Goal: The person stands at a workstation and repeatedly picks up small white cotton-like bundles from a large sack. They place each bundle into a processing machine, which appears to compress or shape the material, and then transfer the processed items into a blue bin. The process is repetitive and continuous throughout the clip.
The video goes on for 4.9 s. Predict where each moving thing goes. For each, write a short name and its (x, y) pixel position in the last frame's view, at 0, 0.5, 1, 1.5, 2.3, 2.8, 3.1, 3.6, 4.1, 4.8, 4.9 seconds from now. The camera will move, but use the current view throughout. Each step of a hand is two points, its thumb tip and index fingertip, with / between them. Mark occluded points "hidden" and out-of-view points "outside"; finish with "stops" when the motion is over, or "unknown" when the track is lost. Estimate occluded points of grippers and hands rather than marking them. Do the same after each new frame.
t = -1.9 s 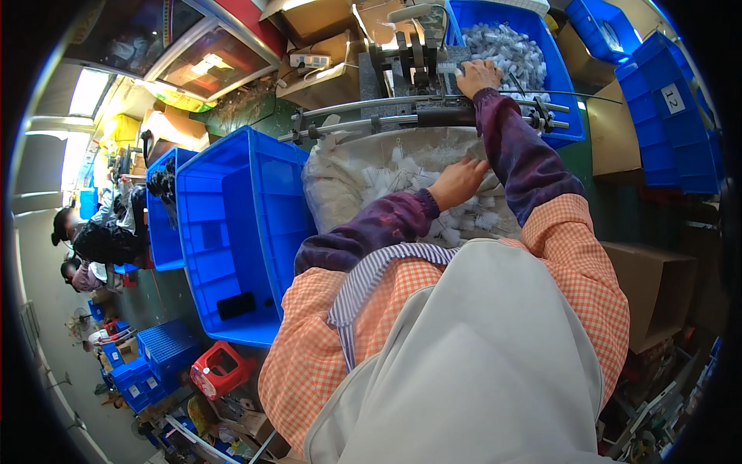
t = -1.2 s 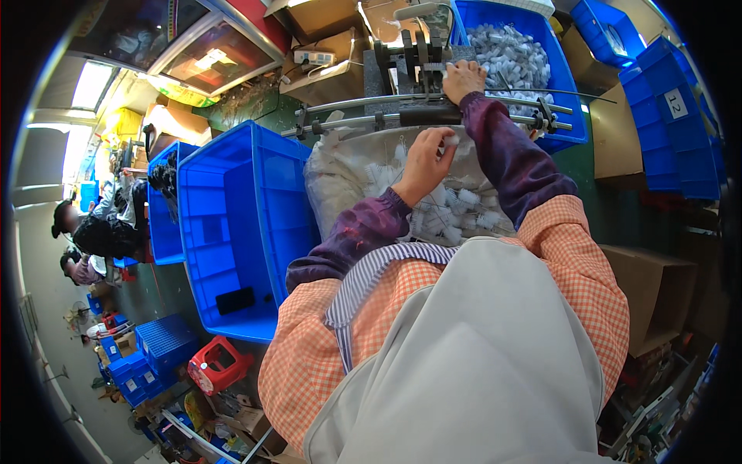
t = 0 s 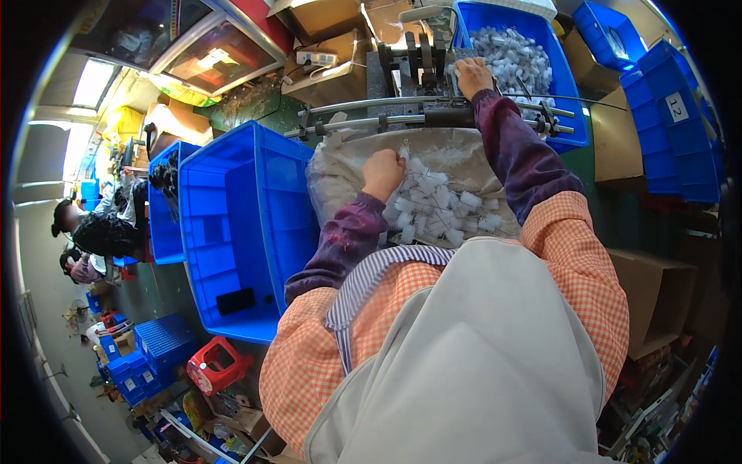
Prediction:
small white bundle with wire stem: (403, 153) (416, 139) (424, 146) (419, 144) (455, 90) (456, 71) (454, 71) (459, 76) (444, 76) (492, 59) hidden
left hand: (404, 159)/(396, 162) (417, 143)/(414, 141) (418, 152)/(424, 145) (413, 146)/(415, 139) (426, 130)/(419, 117) (417, 165)/(414, 163) (390, 158)/(381, 152) (385, 174)/(383, 163) (375, 159)/(375, 148) (410, 143)/(409, 134) (416, 142)/(414, 132)
right hand: (459, 72)/(457, 68) (454, 70)/(452, 66) (452, 78)/(460, 73) (458, 77)/(459, 73) (460, 97)/(454, 91) (456, 72)/(455, 67) (455, 72)/(453, 66) (459, 78)/(466, 73) (446, 77)/(450, 73) (501, 65)/(500, 62) (517, 65)/(518, 62)

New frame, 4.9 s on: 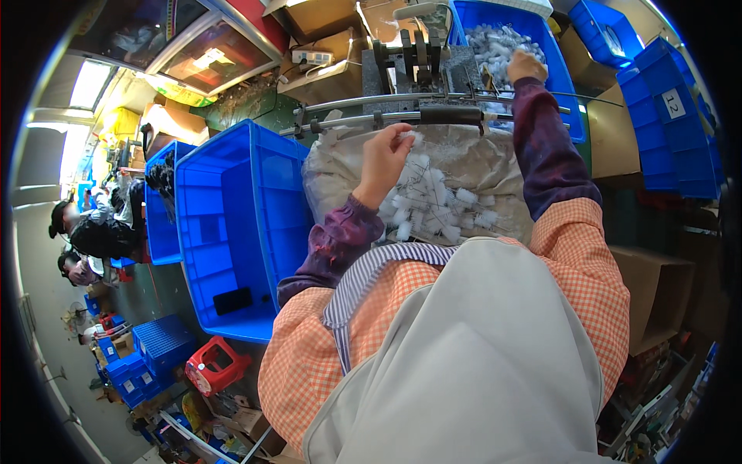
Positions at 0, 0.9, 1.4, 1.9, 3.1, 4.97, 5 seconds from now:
small white bundle with wire stem: (414, 138) (450, 69) (450, 69) (449, 68) hidden hidden hidden
small white bundle with wire stem: hidden hidden (402, 178) (390, 168) (464, 70) (443, 73) (438, 73)
left hand: (410, 139)/(408, 129) (417, 174)/(413, 172) (410, 183)/(403, 172) (394, 172)/(395, 157) (390, 152)/(388, 142) (408, 155)/(409, 148) (407, 154)/(409, 147)
right hand: (512, 61)/(512, 58) (453, 70)/(452, 66) (454, 69)/(452, 65) (452, 68)/(451, 62) (464, 72)/(464, 68) (444, 76)/(451, 71) (439, 75)/(446, 70)

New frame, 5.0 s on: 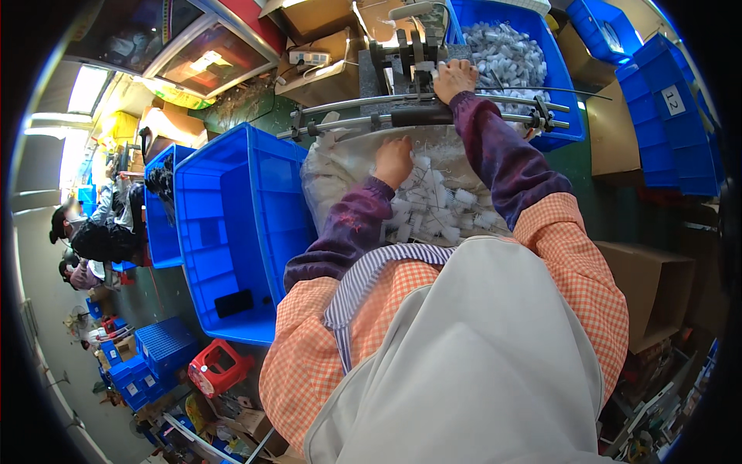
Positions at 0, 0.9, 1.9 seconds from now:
small white bundle with wire stem: (436, 73) (530, 60) hidden
small white bundle with wire stem: hidden (432, 132) (445, 67)
left hand: (406, 155)/(407, 147) (427, 134)/(424, 126) (426, 172)/(427, 163)
right hand: (436, 75)/(443, 70) (516, 67)/(520, 60) (449, 68)/(447, 63)

